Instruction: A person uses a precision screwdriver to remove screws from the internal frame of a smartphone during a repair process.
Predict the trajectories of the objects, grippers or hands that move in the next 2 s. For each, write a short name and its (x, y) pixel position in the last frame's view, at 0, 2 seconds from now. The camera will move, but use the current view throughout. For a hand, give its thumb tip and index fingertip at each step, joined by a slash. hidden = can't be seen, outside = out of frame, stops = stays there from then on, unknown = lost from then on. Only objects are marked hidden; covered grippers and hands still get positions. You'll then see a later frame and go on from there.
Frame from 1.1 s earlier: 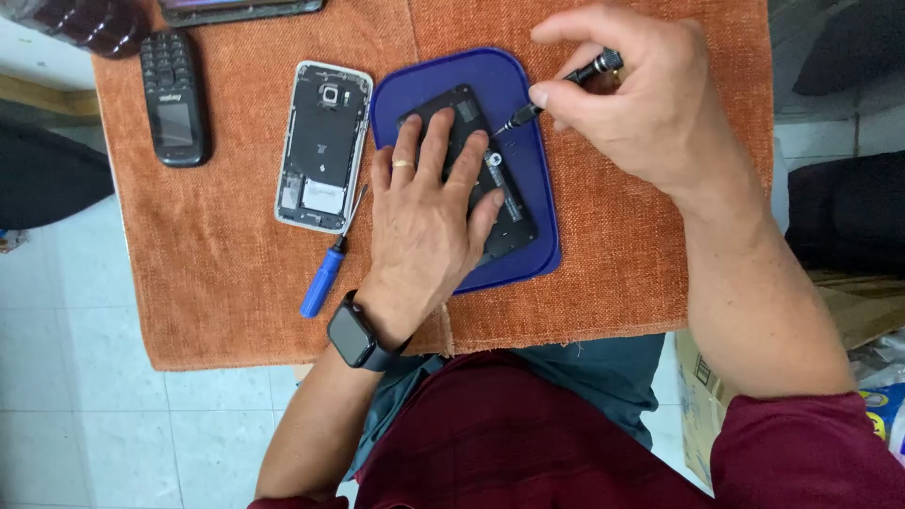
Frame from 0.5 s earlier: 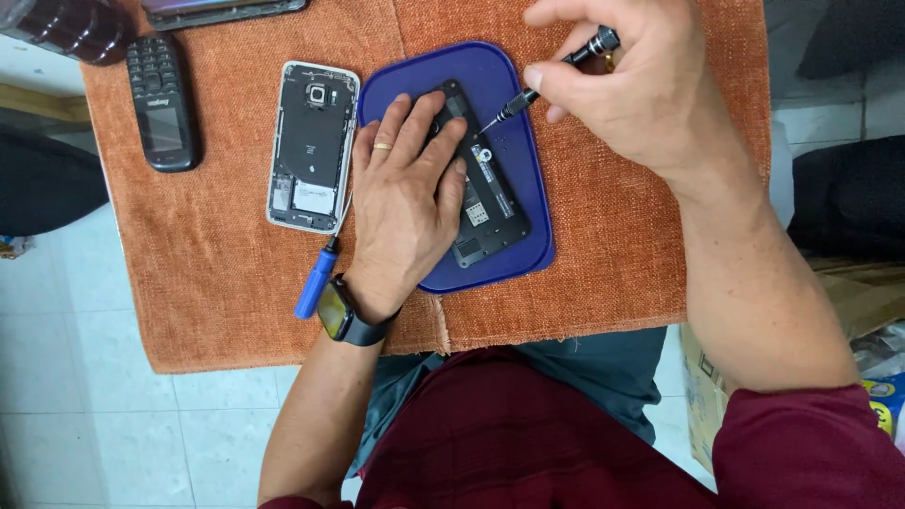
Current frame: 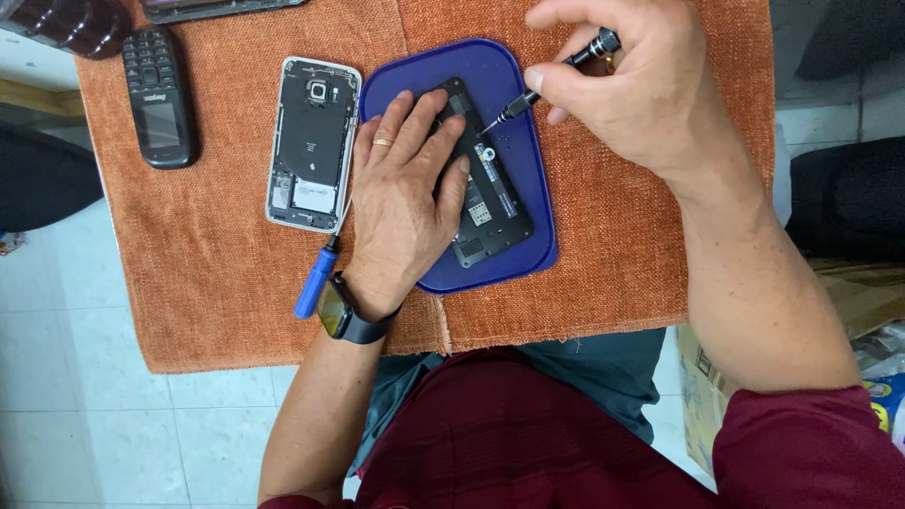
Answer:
left hand: (464, 158)/(462, 121) (474, 268)/(464, 233)
right hand: (529, 68)/(529, 26) (474, 83)/(436, 64)

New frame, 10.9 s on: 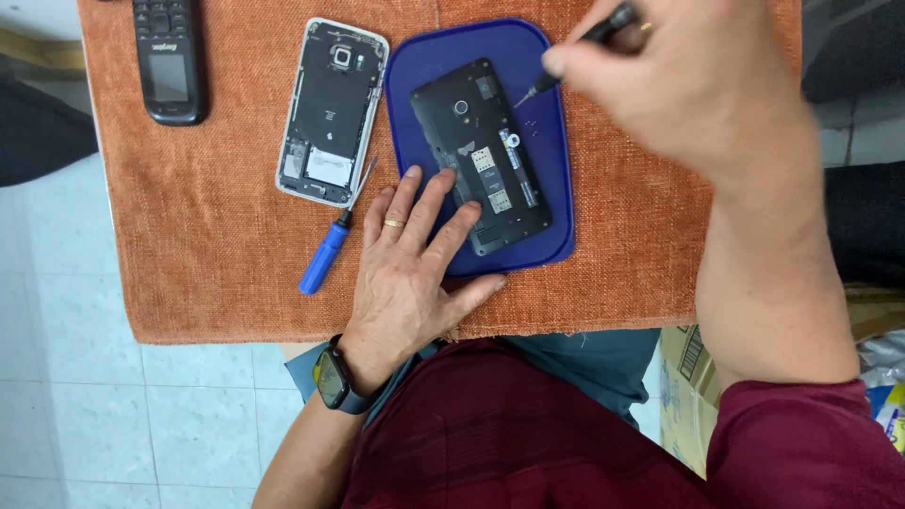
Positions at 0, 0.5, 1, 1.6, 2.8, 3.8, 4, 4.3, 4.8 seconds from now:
black precision screwdriver: (577, 54) (592, 63) (588, 60) (594, 43) (608, 37) (587, 80) (576, 99) stops
left hand: (507, 278)/(478, 208) (509, 279)/(479, 209) (509, 281)/(478, 208) (501, 227)/(469, 173) (534, 98)/(528, 91) (467, 241)/(455, 221) (498, 227)/(475, 201) (526, 216)/(516, 182) (513, 201)/(506, 174)
right hand: (552, 48)/(578, 52) (577, 39)/(587, 54) (581, 33)/(587, 62) (597, 11)/(598, 26) outside/(614, 39) (580, 37)/(574, 31) (569, 61)/(554, 39) (563, 70)/(548, 44) (561, 69)/(548, 41)

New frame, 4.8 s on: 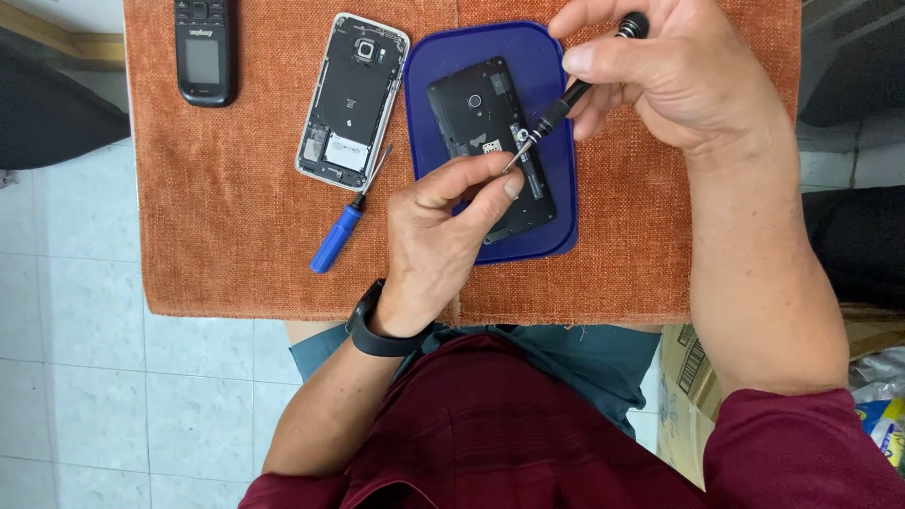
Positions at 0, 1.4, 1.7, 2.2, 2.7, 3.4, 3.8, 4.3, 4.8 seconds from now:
black precision screwdriver: (575, 91) (578, 92) (578, 91) (575, 97) (582, 100) (580, 111) (563, 174) hidden hidden
left hand: (516, 184)/(510, 159) (508, 176)/(507, 169) (501, 174)/(504, 171) (500, 174)/(500, 181) (495, 169)/(495, 178) (492, 167)/(490, 174) (446, 217)/(449, 202) (447, 227)/(467, 203) (444, 231)/(473, 200)
right hand: (565, 61)/(555, 35) (562, 62)/(561, 34) (562, 59)/(561, 32) (556, 76)/(555, 42) (561, 78)/(562, 46) (550, 117)/(545, 58) (530, 186)/(518, 155) (505, 217)/(489, 205) (487, 225)/(467, 214)

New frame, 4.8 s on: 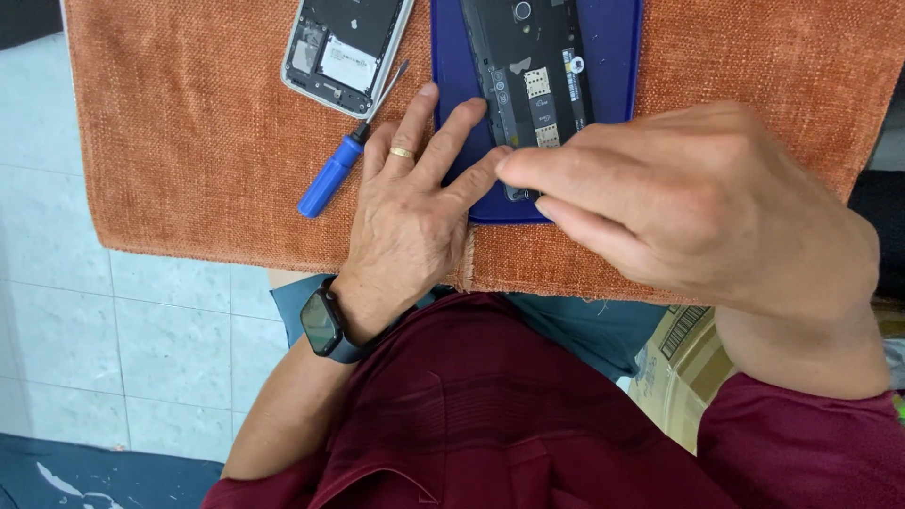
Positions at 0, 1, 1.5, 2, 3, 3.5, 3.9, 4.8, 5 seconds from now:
right hand: (536, 183)/(514, 166) (497, 203)/(473, 161) (499, 191)/(500, 184) (507, 210)/(491, 202) (518, 206)/(483, 209) (509, 208)/(482, 211) (519, 188)/(487, 184) (521, 195)/(496, 193) (516, 192)/(487, 199)

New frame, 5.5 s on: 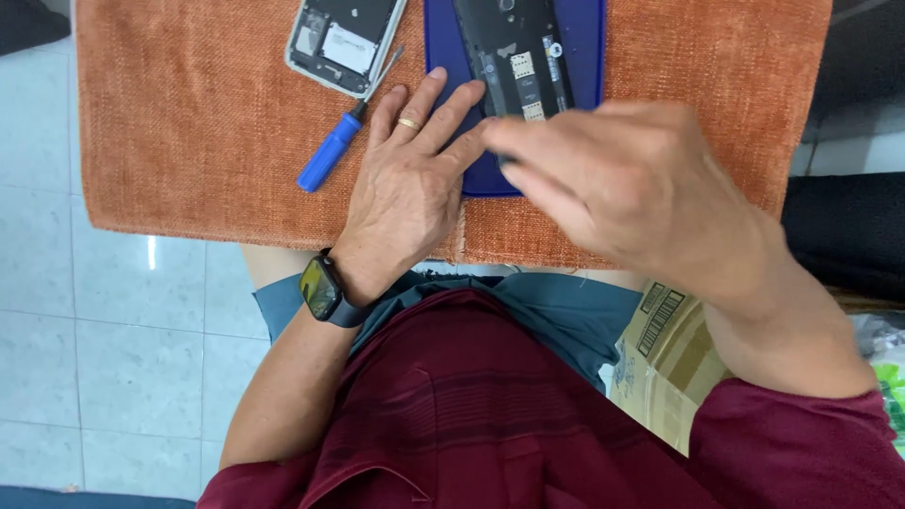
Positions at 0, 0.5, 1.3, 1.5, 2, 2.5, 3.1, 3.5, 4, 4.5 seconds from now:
right hand: (504, 153)/(493, 133) (531, 155)/(510, 84) (511, 158)/(495, 136) (515, 162)/(491, 158) (521, 150)/(495, 133) (513, 153)/(504, 114) (514, 146)/(506, 122) (527, 141)/(495, 112) (532, 149)/(489, 142) (521, 143)/(509, 110)

